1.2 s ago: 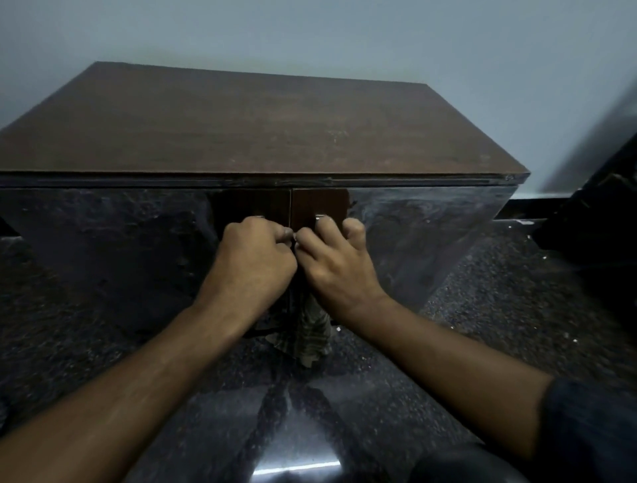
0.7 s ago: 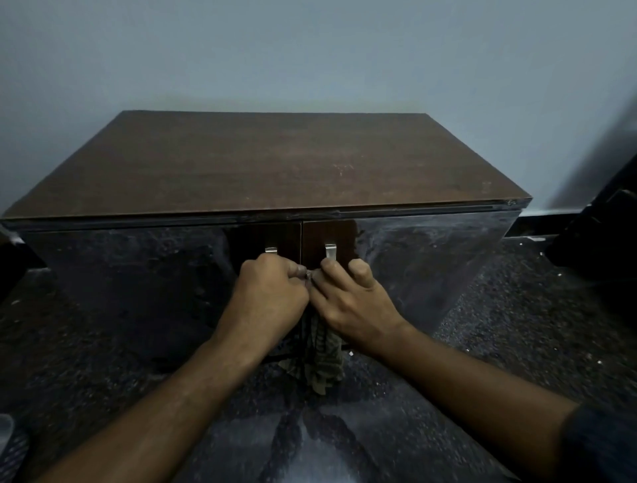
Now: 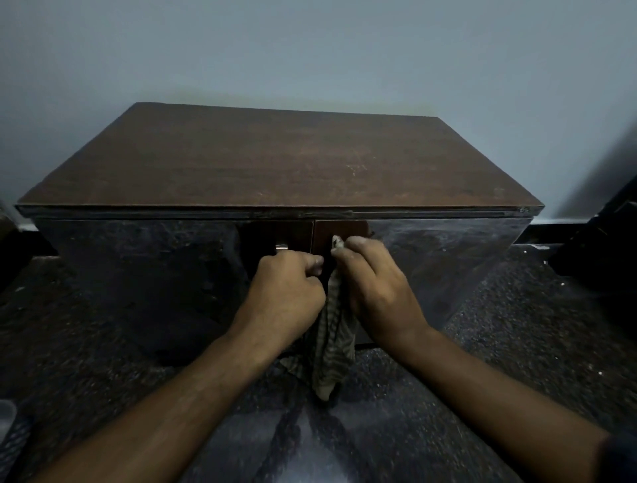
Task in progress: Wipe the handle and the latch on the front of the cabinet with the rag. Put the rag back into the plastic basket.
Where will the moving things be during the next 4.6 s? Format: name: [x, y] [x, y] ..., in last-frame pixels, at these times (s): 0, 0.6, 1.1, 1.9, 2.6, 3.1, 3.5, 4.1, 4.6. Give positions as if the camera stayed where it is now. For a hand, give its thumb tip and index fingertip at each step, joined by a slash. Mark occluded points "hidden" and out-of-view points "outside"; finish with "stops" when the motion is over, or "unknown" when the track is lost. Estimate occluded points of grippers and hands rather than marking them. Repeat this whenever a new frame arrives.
striped green and white rag: [333, 334] [333, 335] [326, 350] [321, 306] [291, 308] [185, 342] [53, 406] outside outside
left hand: [309, 273]/[320, 249] [309, 279]/[316, 258] [313, 291]/[320, 280] [294, 274]/[317, 287] [268, 281]/[294, 289] [156, 319]/[162, 306] [22, 399]/[53, 403] outside outside
right hand: [347, 258]/[344, 245] [347, 274]/[341, 263] [340, 294]/[336, 286] [343, 328]/[330, 317] [315, 304]/[297, 289] [184, 326]/[176, 319] [32, 396]/[20, 396] outside outside

